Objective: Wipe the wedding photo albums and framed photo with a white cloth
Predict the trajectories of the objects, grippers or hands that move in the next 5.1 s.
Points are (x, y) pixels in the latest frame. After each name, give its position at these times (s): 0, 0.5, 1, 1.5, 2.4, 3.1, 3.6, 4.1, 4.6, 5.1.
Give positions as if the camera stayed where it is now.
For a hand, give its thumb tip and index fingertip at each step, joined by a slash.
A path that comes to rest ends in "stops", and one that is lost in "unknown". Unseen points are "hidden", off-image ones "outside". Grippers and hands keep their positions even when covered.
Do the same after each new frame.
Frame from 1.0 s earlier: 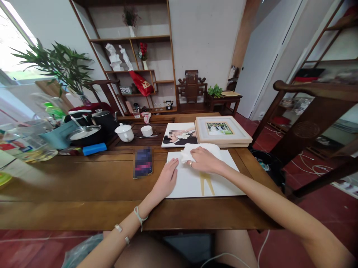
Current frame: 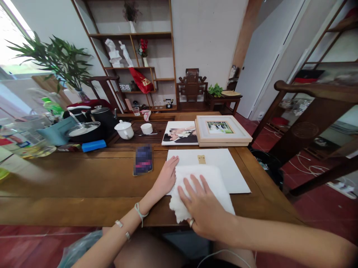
white cloth: (200, 190) (199, 173) (198, 171) (182, 150) (224, 155) (221, 157) (237, 185) (224, 156) (235, 178) (223, 155)
right hand: (185, 216)/(178, 186) (185, 190)/(183, 168) (183, 186)/(183, 168) (166, 147)/(172, 149) (220, 164)/(215, 161) (217, 171)/(212, 161) (236, 201)/(216, 182) (215, 169)/(212, 157) (228, 194)/(212, 171) (219, 168)/(210, 150)

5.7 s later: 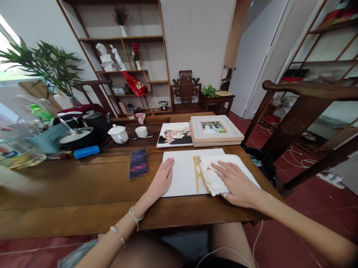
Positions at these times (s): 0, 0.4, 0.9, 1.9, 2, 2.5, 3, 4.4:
white cloth: (227, 174) (216, 155) (231, 184) (231, 181) (228, 178) (215, 155) (220, 200) (204, 152)
right hand: (224, 190)/(208, 169) (213, 167)/(205, 152) (227, 200)/(209, 176) (230, 200)/(209, 176) (228, 195)/(209, 173) (204, 167)/(201, 157) (215, 225)/(194, 192) (195, 159)/(195, 157)

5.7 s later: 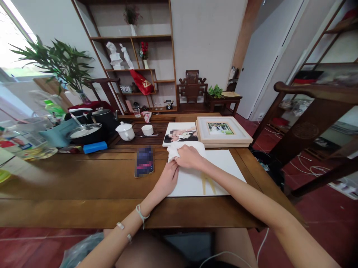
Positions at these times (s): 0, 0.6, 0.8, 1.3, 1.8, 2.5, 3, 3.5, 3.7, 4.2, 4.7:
white cloth: (186, 152) (200, 187) (198, 164) (204, 183) (200, 158) (215, 152) (228, 164) (230, 164) (227, 158) (236, 175) (233, 171)
right hand: (177, 156)/(179, 156) (185, 208)/(180, 181) (186, 181)/(184, 161) (190, 202)/(186, 175) (185, 173)/(185, 154) (213, 165)/(211, 154) (223, 181)/(212, 161) (224, 179)/(214, 160) (220, 170)/(213, 153) (231, 191)/(216, 169) (225, 186)/(214, 167)

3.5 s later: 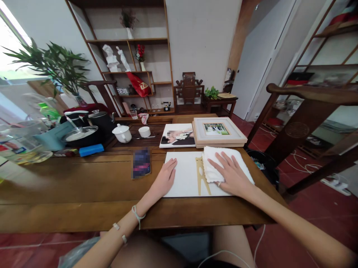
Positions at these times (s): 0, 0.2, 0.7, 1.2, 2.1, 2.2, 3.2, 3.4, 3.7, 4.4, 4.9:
white cloth: (225, 164) (222, 157) (230, 174) (227, 170) (230, 175) (233, 182) (224, 164) (236, 186) (226, 165) (210, 152) (210, 151)
right hand: (219, 179)/(209, 160) (215, 169)/(208, 153) (225, 190)/(211, 169) (220, 185)/(210, 166) (215, 190)/(209, 170) (219, 198)/(210, 176) (213, 180)/(215, 173) (220, 202)/(217, 186) (215, 179)/(214, 168) (195, 151)/(201, 155) (194, 148)/(201, 154)

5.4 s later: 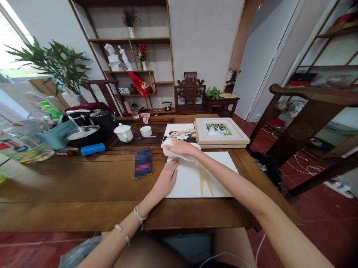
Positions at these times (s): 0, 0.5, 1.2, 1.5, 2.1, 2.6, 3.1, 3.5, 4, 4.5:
white cloth: (182, 150) (201, 152) (195, 152) (198, 158) (196, 161) (201, 193) (200, 164) (207, 195) (204, 156) (210, 184)
right hand: (164, 146)/(172, 144) (185, 151)/(192, 157) (179, 156)/(184, 155) (185, 173)/(184, 158) (183, 178)/(183, 162) (184, 216)/(181, 187) (186, 180)/(187, 162) (191, 220)/(187, 187) (193, 169)/(193, 157) (203, 207)/(195, 182)

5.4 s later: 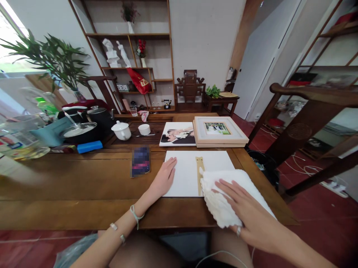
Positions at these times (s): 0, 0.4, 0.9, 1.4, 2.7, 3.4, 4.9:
white cloth: (233, 197) (222, 158) (237, 195) (226, 159) (237, 198) (204, 154) (185, 152)
right hand: (232, 220)/(213, 191) (214, 172)/(212, 161) (238, 217)/(216, 189) (219, 173)/(215, 164) (236, 219)/(213, 188) (189, 157)/(198, 161) (168, 150)/(176, 152)

